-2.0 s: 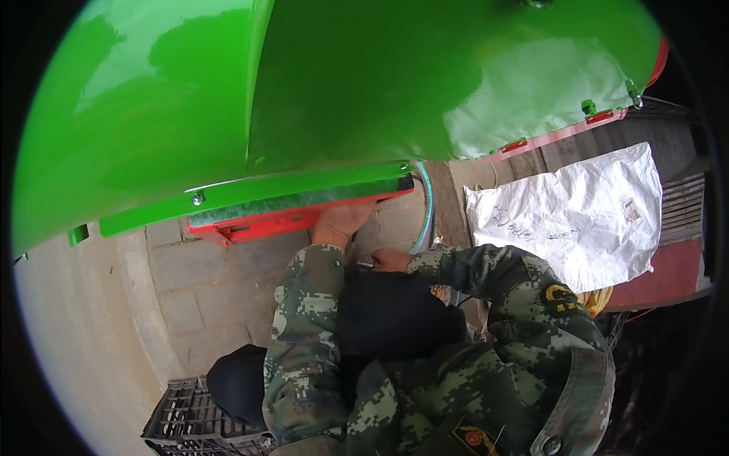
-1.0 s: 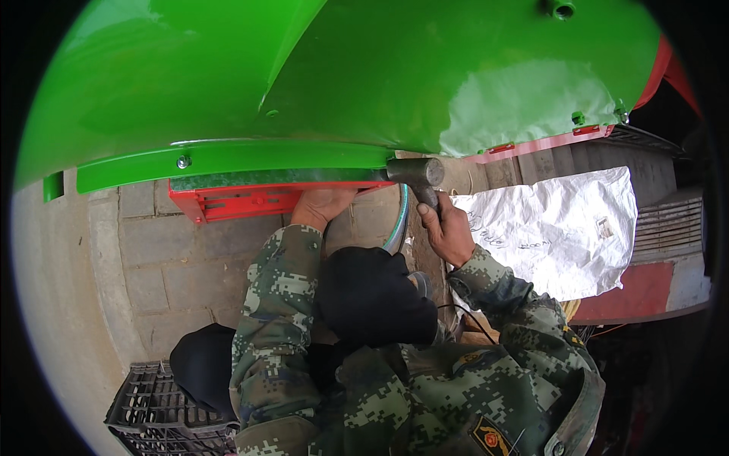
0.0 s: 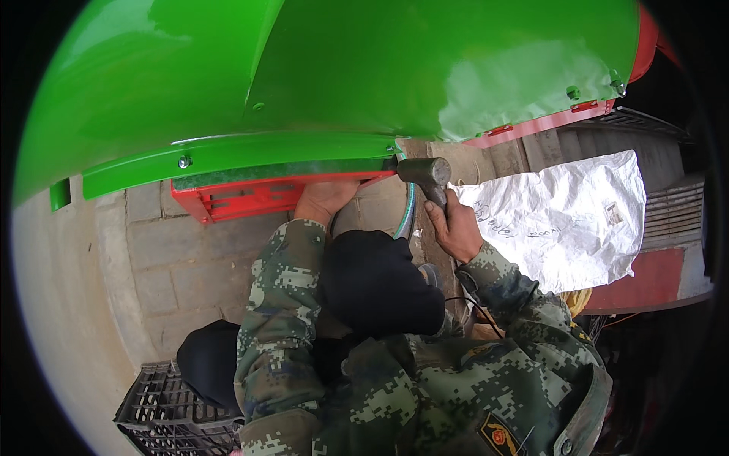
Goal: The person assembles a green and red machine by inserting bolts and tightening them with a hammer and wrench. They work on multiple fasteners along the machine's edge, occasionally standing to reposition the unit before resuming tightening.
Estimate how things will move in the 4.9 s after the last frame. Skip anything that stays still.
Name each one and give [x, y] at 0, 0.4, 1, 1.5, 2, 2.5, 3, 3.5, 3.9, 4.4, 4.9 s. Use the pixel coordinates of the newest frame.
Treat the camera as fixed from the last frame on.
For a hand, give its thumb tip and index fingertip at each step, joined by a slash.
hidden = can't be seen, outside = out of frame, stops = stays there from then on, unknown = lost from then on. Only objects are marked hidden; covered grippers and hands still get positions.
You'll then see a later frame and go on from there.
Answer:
short steel hammer with wooden handle: [426, 177] [421, 172] [431, 180] [453, 166] [443, 170] [441, 170] [435, 201] hidden hidden hidden [313, 269]
screwdriver with wooden handle: hidden hidden hidden hidden hidden hidden hidden hidden hidden [320, 239] [319, 224]
left hand: [348, 158]/[364, 148] [332, 148]/[355, 142] [331, 149]/[354, 142] [334, 147]/[363, 139] [334, 147]/[361, 140] [331, 146]/[356, 141] [331, 146]/[356, 143] [337, 148]/[358, 140] [347, 164]/[358, 154] [340, 183]/[339, 173] [347, 170]/[345, 163]
right hand: [429, 205]/[440, 196] [423, 199]/[435, 191] [428, 210]/[439, 202] [439, 199]/[446, 185] [427, 200]/[435, 195] [423, 200]/[434, 195] [419, 230]/[427, 229] [353, 260]/[358, 258] [336, 265]/[339, 261] [345, 237]/[346, 236] [320, 246]/[318, 239]

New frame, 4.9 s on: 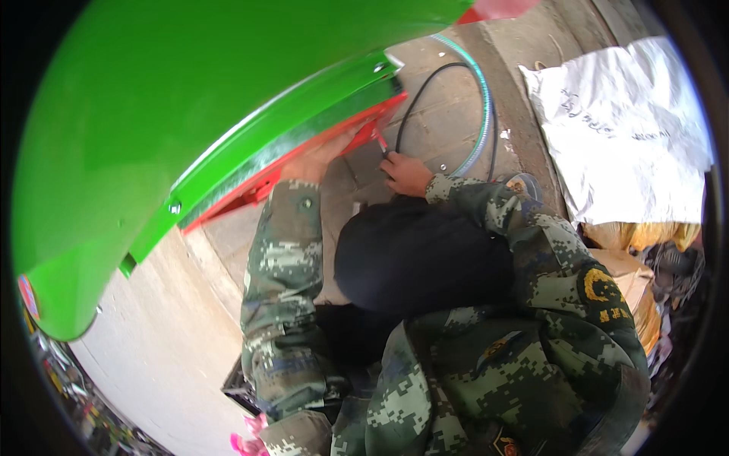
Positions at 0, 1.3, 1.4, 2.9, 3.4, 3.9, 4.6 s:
screwdriver with wooden handle: [385, 152] [428, 141] [432, 138] [435, 128] stops
left hand: [357, 106]/[361, 93] [339, 103]/[348, 95] [340, 105]/[349, 96] [307, 87]/[328, 75] [316, 85]/[335, 76] [312, 81]/[340, 66] [305, 85]/[327, 74]
right hand: [390, 176]/[387, 169] [425, 164]/[438, 160] [430, 162]/[444, 158] [380, 65]/[380, 59] [375, 60]/[381, 60] [376, 60]/[385, 59] [376, 66]/[385, 60]

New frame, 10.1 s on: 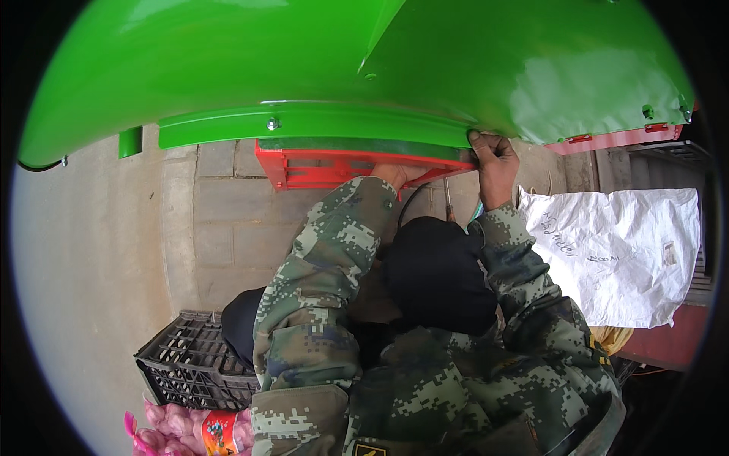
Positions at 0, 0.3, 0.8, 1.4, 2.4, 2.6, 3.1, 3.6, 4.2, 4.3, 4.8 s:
left hand: [417, 118]/[436, 121] [416, 119]/[434, 123] [407, 122]/[422, 126] [411, 137]/[420, 132] [410, 135]/[418, 131] [425, 147]/[428, 141] [423, 131]/[431, 128] [398, 160]/[401, 159] [232, 128]/[246, 119] [225, 128]/[243, 118] [170, 119]/[198, 90]
right hand: [476, 134]/[478, 141] [476, 137]/[476, 140] [469, 135]/[472, 133] [568, 109]/[557, 95] [564, 97]/[552, 82] [550, 106]/[536, 93] [467, 160]/[479, 132] [469, 160]/[481, 134] [464, 160]/[473, 132] stops

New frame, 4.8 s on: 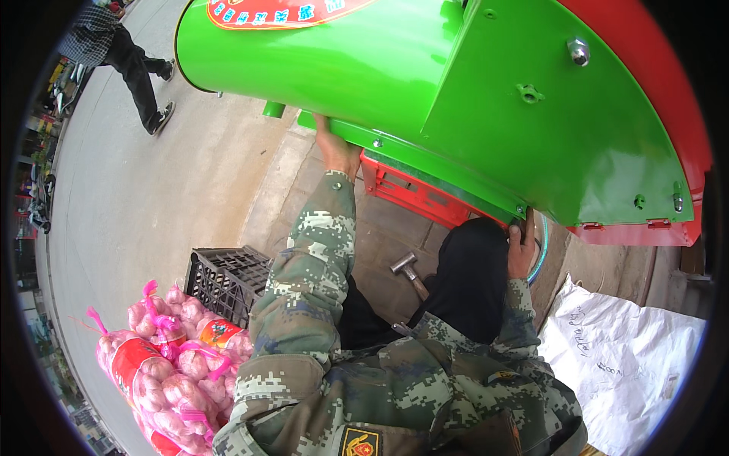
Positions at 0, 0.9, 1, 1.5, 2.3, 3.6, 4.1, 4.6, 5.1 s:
short steel hammer with wooden handle: [409, 271] [409, 271] [409, 271] [409, 271] [409, 271] hidden hidden hidden [507, 267]
right hand: [514, 224]/[532, 205] [510, 225]/[523, 208] [507, 223]/[517, 211] [505, 221]/[519, 205] [500, 225]/[523, 202] [466, 265]/[467, 259] [443, 290]/[447, 284] [457, 292]/[464, 284] [499, 284]/[519, 275]

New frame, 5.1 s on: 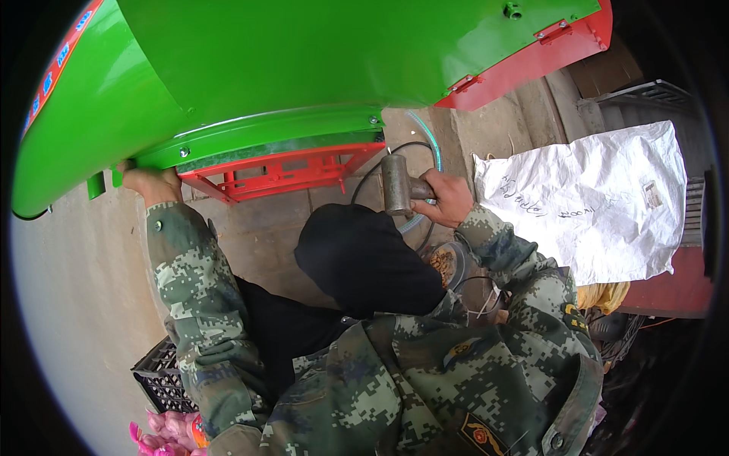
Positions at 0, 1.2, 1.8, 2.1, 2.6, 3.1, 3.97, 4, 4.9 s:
short steel hammer with wooden handle: [404, 187] [393, 169] [391, 166] [396, 163] [391, 170] [391, 172] [384, 172] stops
right hand: [410, 205]/[426, 184] [409, 188]/[427, 166] stops

